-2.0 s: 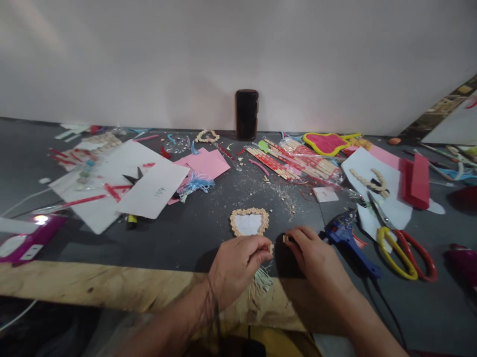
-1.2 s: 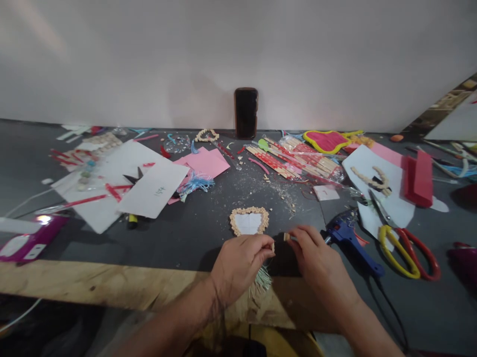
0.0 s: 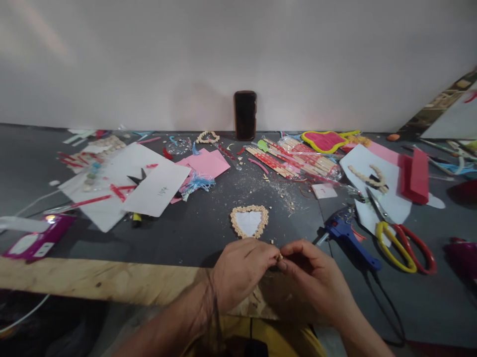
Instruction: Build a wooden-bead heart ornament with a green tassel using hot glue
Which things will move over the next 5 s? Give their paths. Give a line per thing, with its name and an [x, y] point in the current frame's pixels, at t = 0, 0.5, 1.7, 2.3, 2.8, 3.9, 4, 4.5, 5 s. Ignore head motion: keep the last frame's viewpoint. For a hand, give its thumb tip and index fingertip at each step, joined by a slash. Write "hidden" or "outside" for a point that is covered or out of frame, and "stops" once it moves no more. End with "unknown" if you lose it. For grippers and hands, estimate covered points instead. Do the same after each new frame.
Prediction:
green tassel with beaded top: hidden hidden hidden [259, 266] [251, 270] [251, 272] [250, 272] [246, 260] [245, 252]
small wooden bead: [279, 258] hidden hidden [266, 260] [252, 261] [251, 265] [250, 264] [240, 259] [232, 251]
left hand: [273, 258]/[278, 261] [273, 265]/[280, 268] [272, 265]/[278, 266] [246, 258]/[251, 254] [246, 265]/[255, 256] [246, 265]/[253, 265] [246, 264]/[253, 263] [236, 259]/[243, 259] [230, 254]/[235, 248]
right hand: [281, 260]/[280, 258] [280, 266]/[279, 263] [286, 270]/[280, 261] [275, 263]/[271, 258] [259, 264]/[254, 262] [259, 268]/[251, 267] [259, 267]/[251, 266] [259, 262]/[255, 258] [251, 253]/[253, 259]

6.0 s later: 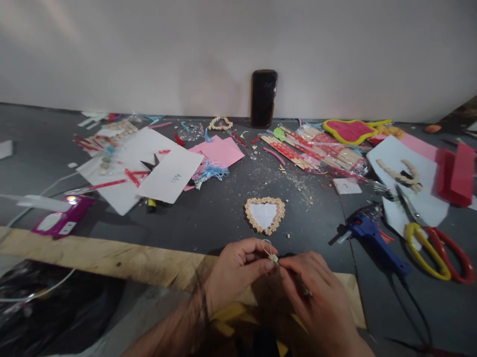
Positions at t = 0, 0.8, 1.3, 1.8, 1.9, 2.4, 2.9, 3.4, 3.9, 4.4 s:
green tassel with beaded top: [277, 263] [283, 267] [286, 268] [287, 267] [287, 267] [290, 261] stops
small wooden bead: [273, 259] [278, 263] [282, 264] [284, 264] [284, 264] [287, 259] stops
left hand: [279, 263]/[276, 258] [281, 260]/[279, 260] [285, 258]/[280, 260] [284, 256]/[285, 261] [286, 256]/[285, 259] [287, 255]/[287, 256] [291, 262]/[290, 258] [293, 263]/[289, 260] [291, 259]/[290, 259] [288, 255]/[287, 255]
right hand: [284, 269]/[279, 268] [291, 275]/[286, 272] [295, 272]/[288, 263] [295, 271]/[289, 268] [296, 272]/[290, 268] [296, 268]/[291, 264] [297, 266]/[292, 262] [301, 270]/[295, 266] [299, 270]/[293, 266] [296, 268]/[292, 265]

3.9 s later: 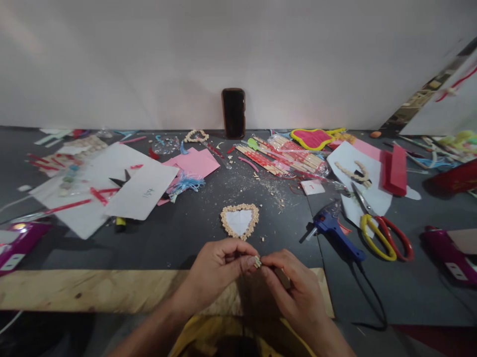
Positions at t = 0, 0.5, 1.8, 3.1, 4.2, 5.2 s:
green tassel with beaded top: [258, 264] [257, 262] [256, 263] [255, 261] [230, 260] [236, 278]
left hand: [257, 259]/[258, 259] [254, 255]/[255, 255] [254, 255]/[255, 256] [254, 263]/[258, 248] [231, 263]/[231, 261] [240, 269]/[244, 270]
right hand: [265, 268]/[259, 265] [262, 267]/[258, 264] [263, 268]/[260, 262] [258, 264]/[255, 258] [235, 263]/[233, 267] [235, 253]/[237, 256]

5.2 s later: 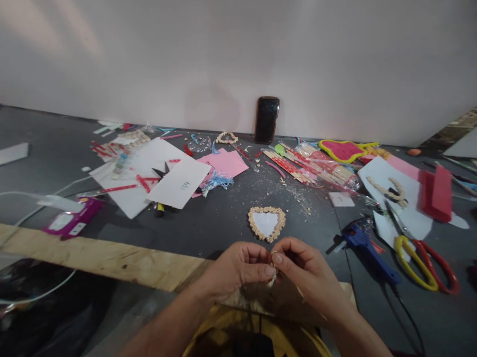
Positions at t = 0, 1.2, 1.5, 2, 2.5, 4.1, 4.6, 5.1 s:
green tassel with beaded top: [272, 277] [274, 258] [274, 259] [275, 260] [275, 257] [307, 277] stops
blue hot glue gun: [364, 245] [364, 245] [364, 245] [364, 245] [364, 245] [392, 257] [372, 249] [377, 250]
left hand: [278, 268]/[277, 271] [275, 253]/[272, 249] [276, 250]/[271, 253] [276, 249]/[270, 255] [284, 259]/[283, 260] [289, 222]/[292, 220] [283, 183]/[283, 184] [287, 184]/[290, 183]
right hand: [272, 252]/[271, 257] [276, 261]/[271, 263] [275, 262]/[271, 264] [277, 261]/[274, 265] [278, 258]/[274, 265] [381, 269]/[367, 264] [364, 261]/[347, 258] [371, 262]/[352, 258]

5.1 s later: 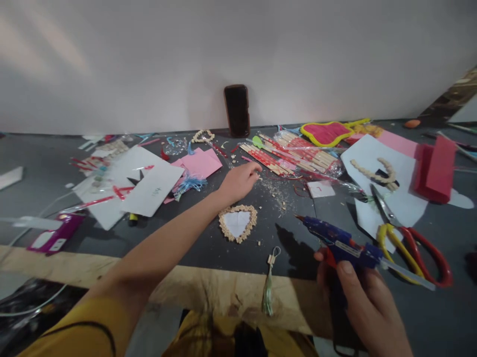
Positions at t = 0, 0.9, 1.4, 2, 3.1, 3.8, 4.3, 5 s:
blue hot glue gun: [344, 246] [315, 269] [315, 269] [329, 234] [316, 242] stops
small wooden bead: hidden [259, 231] [259, 230] [257, 239] [274, 284] [274, 293] [303, 278] [289, 271]
left hand: [257, 178]/[262, 176] [262, 237]/[259, 228] [261, 236]/[258, 227] [261, 244]/[251, 227] [273, 286]/[259, 267] [274, 295]/[260, 274] [256, 259]/[267, 260] [270, 265]/[270, 261]
right hand: [336, 260]/[323, 255] [313, 286]/[300, 284] [310, 286]/[301, 287] [326, 247]/[336, 220] [273, 288]/[275, 292] [271, 294]/[276, 302] [298, 278]/[301, 281] [287, 272]/[289, 278]

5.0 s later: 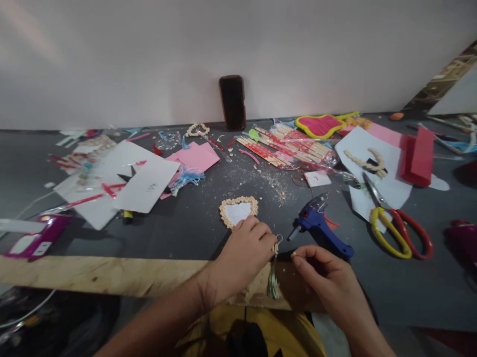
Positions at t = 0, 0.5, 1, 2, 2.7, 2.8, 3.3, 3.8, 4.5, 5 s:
green tassel with beaded top: [274, 267] [272, 259] [263, 260] [258, 267] [257, 279] [257, 285] [231, 304] [210, 313] [215, 278] [227, 268]
small wooden bead: [294, 254] [280, 254] [276, 253] [272, 255] [271, 259] [272, 263] [265, 268] hidden hidden hidden
left hand: [274, 251]/[274, 248] [273, 255]/[274, 257] [266, 258]/[271, 251] [267, 257]/[267, 256] [273, 262]/[266, 253] [273, 266]/[266, 256] [264, 265]/[263, 259] [260, 275]/[258, 262] [261, 270]/[259, 258] [255, 262]/[258, 259]
right hand: [293, 255]/[293, 261] [280, 256]/[280, 260] [275, 257]/[277, 262] [273, 258]/[272, 261] [285, 248]/[276, 238] [277, 251]/[270, 242] [259, 249]/[264, 256] [263, 246]/[257, 241] [260, 255]/[259, 261] [260, 264]/[259, 250]

